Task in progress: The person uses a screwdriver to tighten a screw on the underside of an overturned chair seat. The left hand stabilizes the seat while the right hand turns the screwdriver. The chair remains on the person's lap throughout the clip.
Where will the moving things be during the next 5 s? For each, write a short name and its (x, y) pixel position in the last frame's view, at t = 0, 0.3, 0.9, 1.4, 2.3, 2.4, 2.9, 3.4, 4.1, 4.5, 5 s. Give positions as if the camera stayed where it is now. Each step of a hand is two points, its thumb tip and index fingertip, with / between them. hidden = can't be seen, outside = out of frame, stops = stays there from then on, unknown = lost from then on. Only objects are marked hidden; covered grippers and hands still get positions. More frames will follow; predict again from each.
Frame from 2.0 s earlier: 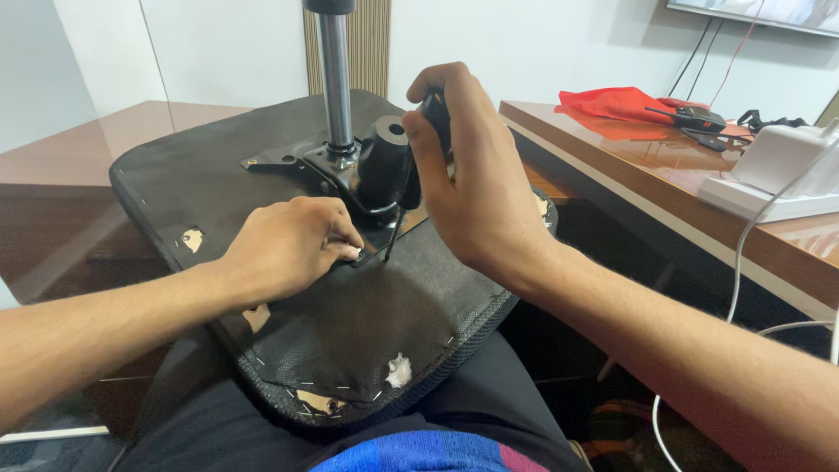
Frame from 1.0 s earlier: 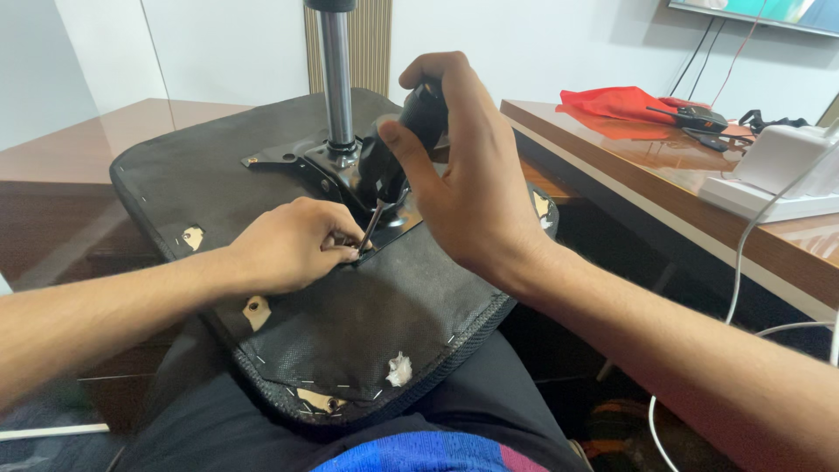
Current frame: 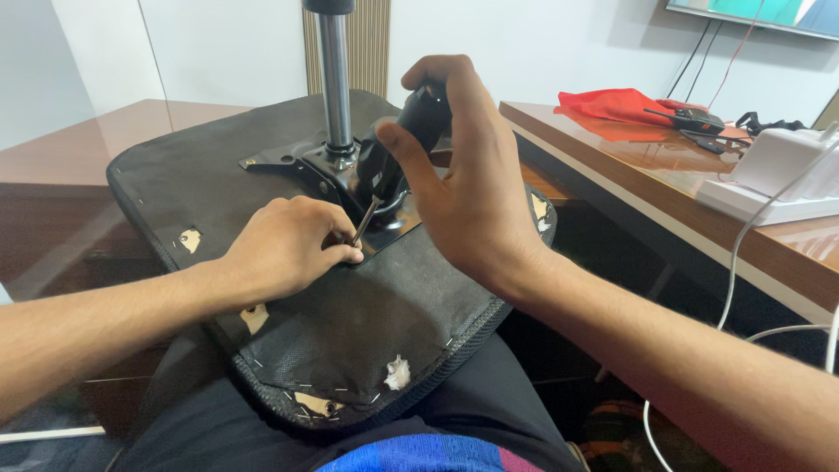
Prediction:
black-handled screwdriver: (397, 160) (395, 165) (376, 164) (377, 165) (380, 163) (379, 163) (373, 161) (375, 161) (378, 166) (375, 165) (364, 159)
right hand: (384, 127)/(411, 83) (381, 137)/(408, 90) (361, 129)/(366, 67) (365, 108)/(374, 106) (377, 109)/(388, 69) (367, 102)/(379, 54) (372, 106)/(373, 67) (359, 103)/(358, 72) (373, 113)/(367, 85) (377, 90)/(367, 108) (332, 99)/(351, 68)

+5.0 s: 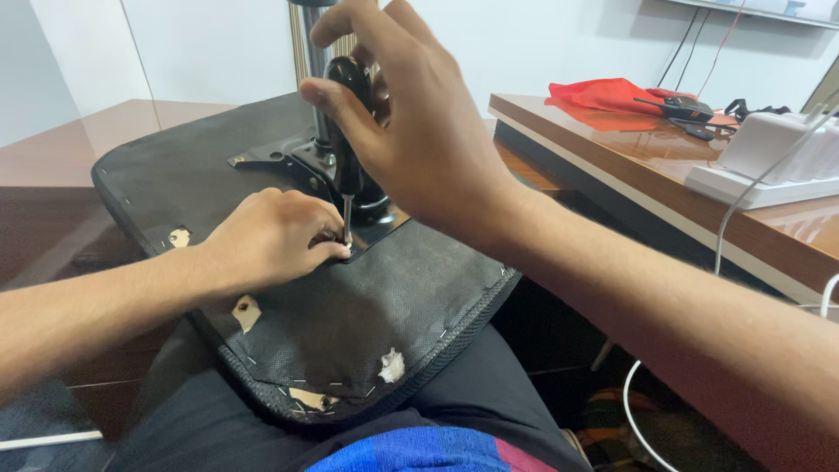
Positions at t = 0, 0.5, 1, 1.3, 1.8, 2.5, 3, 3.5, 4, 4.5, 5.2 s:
right hand: (312, 87)/(330, 55) (347, 84)/(340, 75) (335, 80)/(359, 101) (338, 88)/(342, 79) (345, 91)/(353, 100) (324, 97)/(334, 68) (338, 90)/(372, 118) (328, 96)/(335, 71) (347, 97)/(356, 118) (331, 103)/(337, 94) (346, 101)/(354, 106)

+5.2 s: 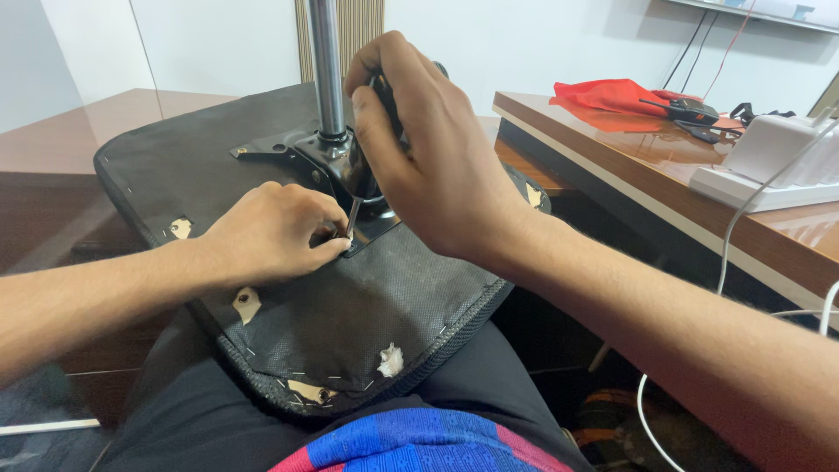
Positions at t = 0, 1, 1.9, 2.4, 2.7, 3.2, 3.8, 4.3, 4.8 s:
right hand: (359, 94)/(366, 100) (346, 106)/(339, 76) (341, 96)/(344, 55) (360, 103)/(357, 94) (338, 88)/(349, 93) (336, 100)/(340, 55) (347, 111)/(359, 111) (330, 115)/(353, 62) (361, 109)/(358, 75)

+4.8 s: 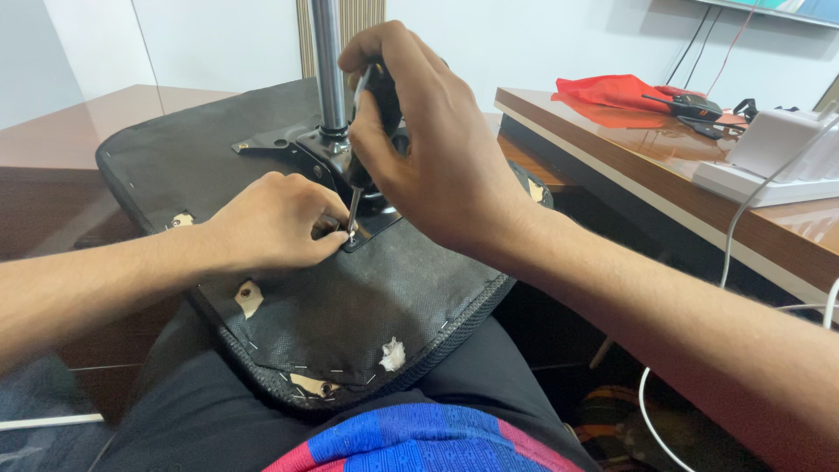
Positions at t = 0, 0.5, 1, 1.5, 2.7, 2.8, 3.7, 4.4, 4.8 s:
right hand: (363, 101)/(360, 67) (331, 86)/(350, 96) (334, 99)/(338, 52) (358, 114)/(356, 111) (343, 99)/(355, 100) (341, 98)/(352, 99) (349, 94)/(360, 89) (345, 87)/(339, 58) (352, 95)/(353, 60)

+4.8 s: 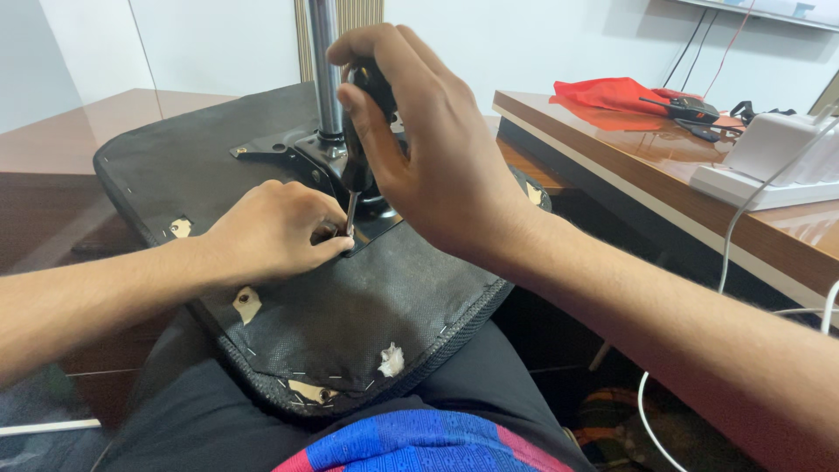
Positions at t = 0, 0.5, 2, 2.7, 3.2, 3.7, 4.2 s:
black-handled screwdriver: (359, 151) (360, 160) (355, 153) (354, 158) (350, 159) (341, 161) (348, 155)
right hand: (348, 101)/(349, 66) (355, 103)/(356, 106) (333, 107)/(337, 76) (340, 115)/(345, 101) (331, 94)/(336, 94) (310, 115)/(310, 70) (320, 96)/(320, 66)

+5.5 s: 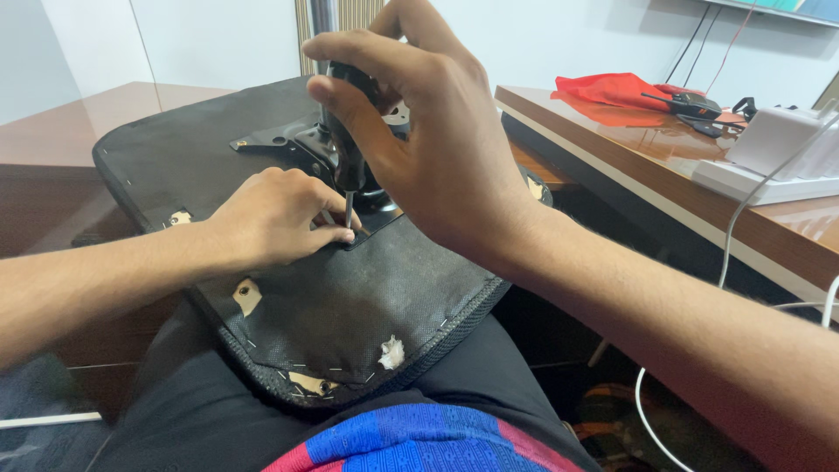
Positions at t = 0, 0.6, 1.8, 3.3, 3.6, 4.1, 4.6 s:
right hand: (320, 94)/(317, 55) (325, 93)/(321, 47) (318, 104)/(300, 43) (314, 109)/(307, 51) (322, 101)/(311, 34) (349, 103)/(334, 22) (324, 94)/(321, 33)

